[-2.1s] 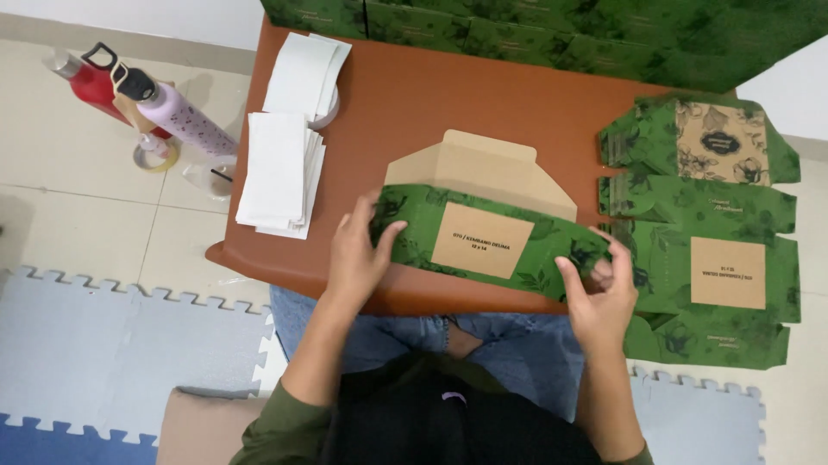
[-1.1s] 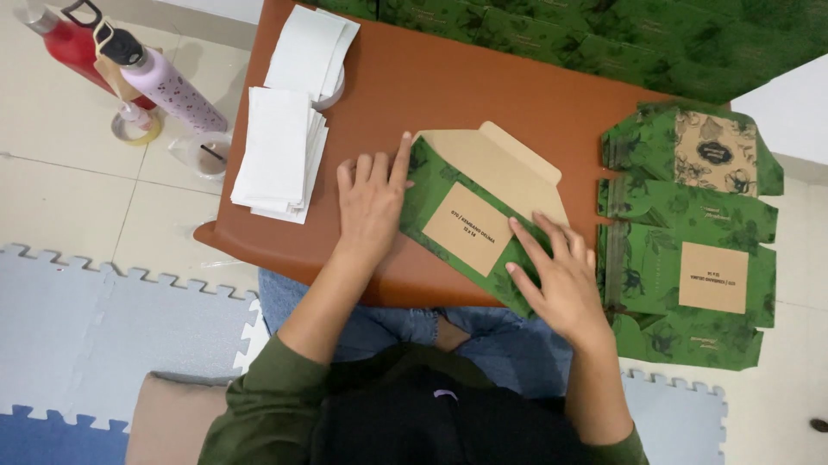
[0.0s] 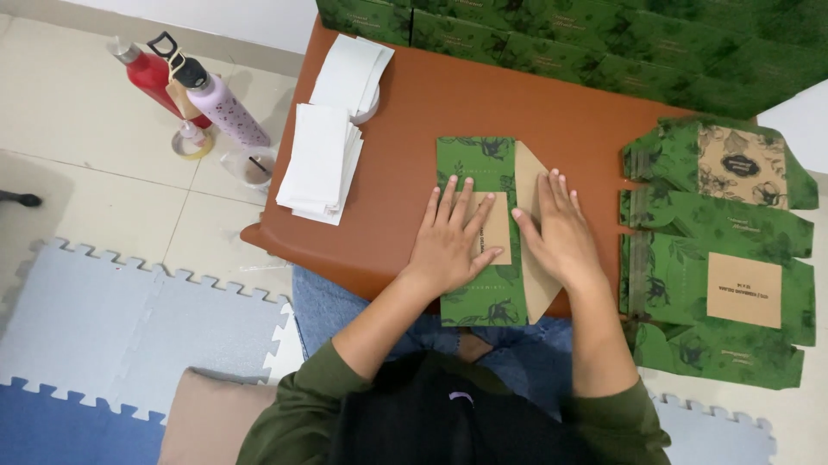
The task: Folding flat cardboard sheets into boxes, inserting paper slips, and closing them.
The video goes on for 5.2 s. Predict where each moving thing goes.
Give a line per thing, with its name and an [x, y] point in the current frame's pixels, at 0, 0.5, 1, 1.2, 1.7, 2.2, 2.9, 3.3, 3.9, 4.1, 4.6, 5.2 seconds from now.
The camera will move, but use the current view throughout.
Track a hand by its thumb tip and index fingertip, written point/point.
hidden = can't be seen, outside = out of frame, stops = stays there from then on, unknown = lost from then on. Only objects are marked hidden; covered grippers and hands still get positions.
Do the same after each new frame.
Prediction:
green and brown printed cardboard box: [498, 231] [499, 231] [545, 233] [500, 232] [478, 232] [469, 233] [513, 147] [520, 153] [529, 158] [528, 157] [523, 166] [526, 168]
left hand: [503, 252]/[492, 197] [509, 256]/[526, 224] [473, 272]/[476, 245] [446, 279]/[445, 238] [443, 277]/[439, 236] [447, 282]/[440, 242] [477, 235]/[491, 200] [456, 241]/[460, 239] [502, 295]/[508, 268] [499, 295]/[505, 270] [460, 289]/[471, 265] [482, 267]/[485, 245]
right hand: [511, 216]/[543, 181] [544, 299]/[562, 272] [633, 255]/[655, 246] [567, 266]/[598, 231] [481, 237]/[488, 196] [505, 273]/[504, 226] [554, 174]/[575, 136] [571, 275]/[555, 268] [571, 299]/[587, 273] [541, 290]/[532, 262] [540, 286]/[531, 271] [543, 287]/[565, 261]

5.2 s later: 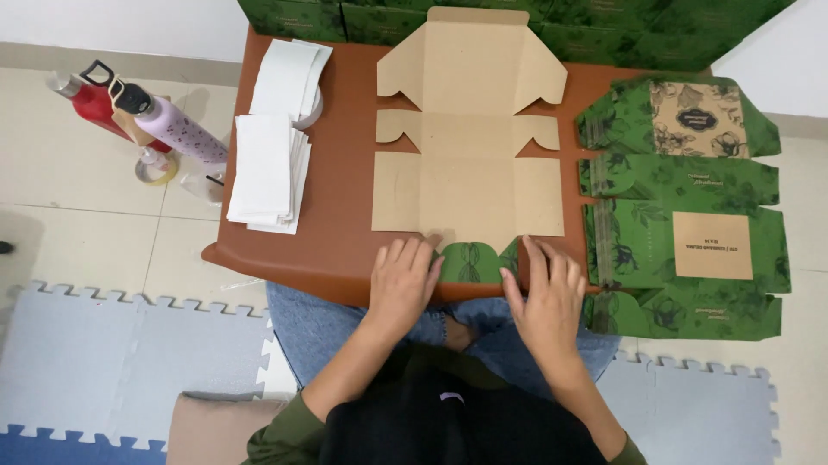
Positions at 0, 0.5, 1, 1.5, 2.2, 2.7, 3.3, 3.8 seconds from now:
green and brown printed cardboard box: [470, 152] [460, 153] [457, 153] [462, 153] [470, 151] [465, 154] [458, 204] [460, 201]
left hand: [441, 258]/[439, 236] [452, 276]/[432, 263] [448, 274]/[378, 223] [454, 277]/[409, 251] [456, 269]/[436, 236] [462, 195]/[453, 158] [454, 241]/[447, 202] [456, 242]/[443, 200]
right hand: [504, 270]/[522, 242] [501, 269]/[497, 239] [498, 213]/[479, 170] [500, 209]/[481, 171] [497, 209]/[480, 176] [494, 230]/[476, 195] [474, 240]/[492, 206] [499, 204]/[490, 174]

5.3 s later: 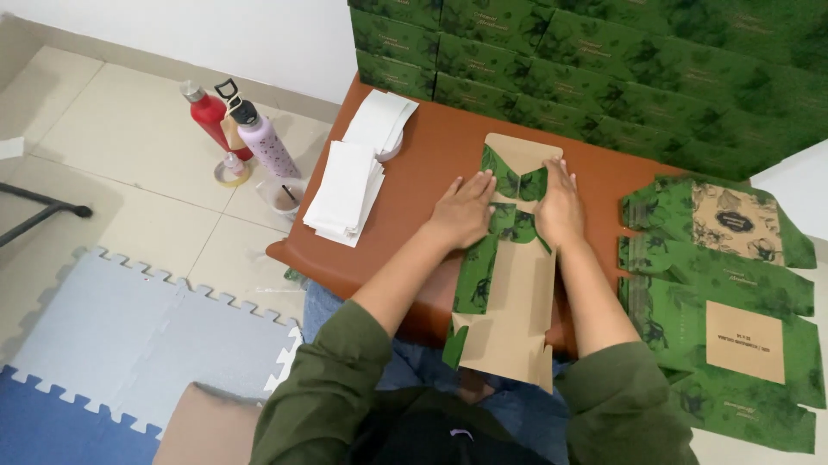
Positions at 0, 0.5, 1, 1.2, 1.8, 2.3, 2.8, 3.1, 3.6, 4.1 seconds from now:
green and brown printed cardboard box: [512, 256] [523, 252] [487, 240] [491, 244] [491, 237] [483, 235] [528, 223] [505, 241] [501, 239] [503, 234]
left hand: [494, 208]/[494, 182] [486, 177]/[484, 153] [414, 216]/[403, 185] [468, 266]/[486, 226] [501, 285]/[504, 291] [531, 317]/[528, 310] [466, 262]/[478, 259] [474, 338]/[482, 332] [449, 327]/[441, 317] [461, 298]/[451, 301]
right hand: [549, 203]/[546, 165] [587, 188]/[590, 155] [573, 394]/[582, 341] [567, 361]/[571, 354] [548, 326]/[554, 323] [567, 324]/[551, 306] [600, 337]/[597, 327] [513, 357]/[510, 343] [485, 298]/[490, 294] [505, 292]/[478, 285]

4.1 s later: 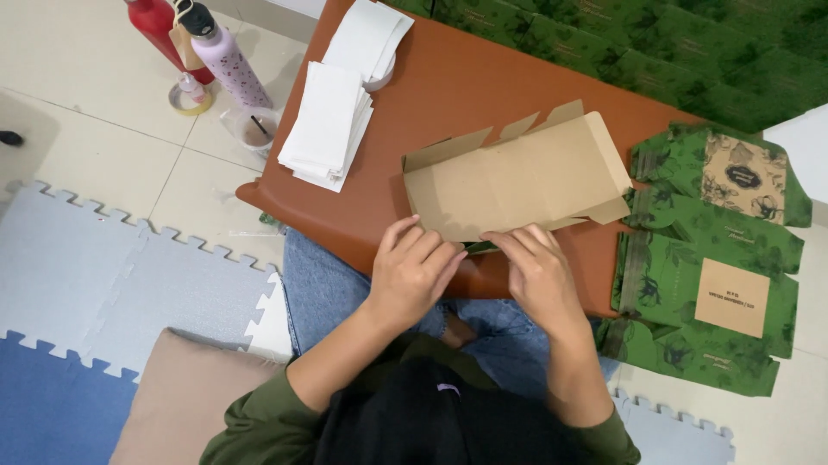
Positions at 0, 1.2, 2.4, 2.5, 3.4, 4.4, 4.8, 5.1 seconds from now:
green and brown printed cardboard box: [515, 181] [510, 177] [516, 183] [514, 185] [507, 186] [524, 180] [564, 158] [561, 156]
left hand: [464, 252]/[452, 254] [474, 245]/[467, 247] [488, 287]/[508, 264] [472, 280]/[500, 266] [486, 232]/[489, 232] [503, 296]/[499, 277] [457, 215]/[463, 201] [310, 170]/[300, 136]
right hand: [511, 245]/[482, 238] [539, 231]/[528, 230] [518, 282]/[520, 256] [514, 280]/[511, 262] [522, 267]/[512, 256] [568, 277]/[565, 252] [565, 256]/[543, 247] [397, 208]/[382, 200]

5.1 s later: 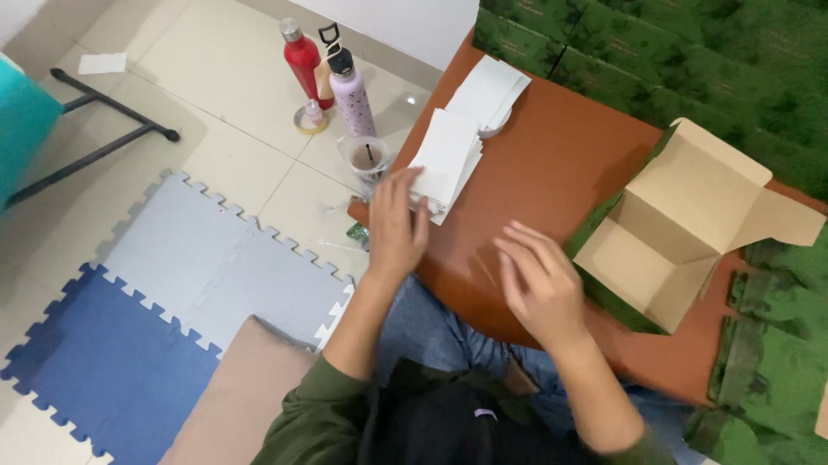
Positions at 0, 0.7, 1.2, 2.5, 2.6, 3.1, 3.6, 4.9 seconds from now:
green and brown printed cardboard box: [675, 229] [675, 229] [675, 229] [679, 231] [681, 231] [659, 251] [652, 259] [649, 264]
white paper slip: [444, 158] [437, 156] [662, 236] [676, 264] [676, 264] [676, 264] [676, 264] hidden
left hand: [428, 203]/[427, 173] [433, 209]/[418, 160] [616, 216]/[628, 182] [676, 186]/[691, 180] [673, 165]/[709, 139] [616, 213]/[607, 194] [598, 207]/[594, 202] [575, 248]/[600, 213]
right hand: [508, 251]/[496, 243] [445, 204]/[443, 201] [709, 272]/[698, 262] [794, 224]/outside [810, 230]/outside [730, 295]/[753, 291] [736, 296]/[759, 280] unknown

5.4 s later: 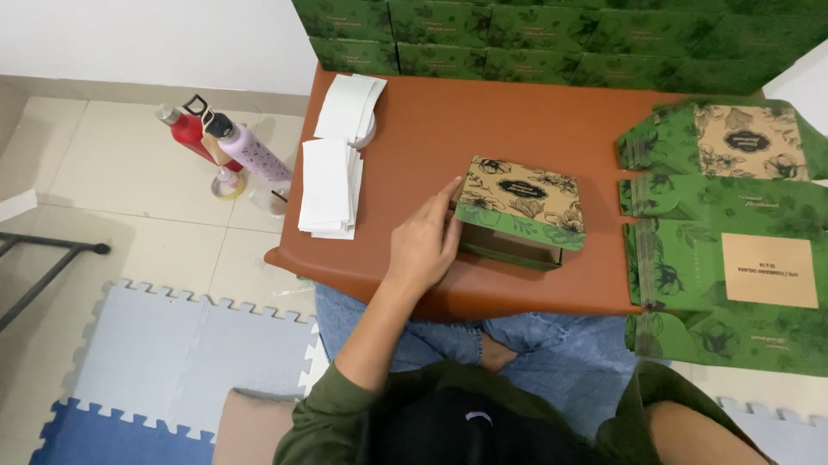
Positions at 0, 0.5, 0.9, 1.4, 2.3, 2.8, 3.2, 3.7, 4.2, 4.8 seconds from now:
green and brown printed cardboard box: [517, 211] [518, 210] [516, 211] [518, 204] [516, 199] [512, 201] [510, 203] outside outside outside
left hand: [456, 220]/[461, 179] [456, 224]/[453, 188] [455, 228]/[469, 200] [453, 228]/[468, 219] [471, 238]/[470, 221] [464, 239]/[462, 236] [463, 243]/[457, 211] outside outside [573, 15]/outside

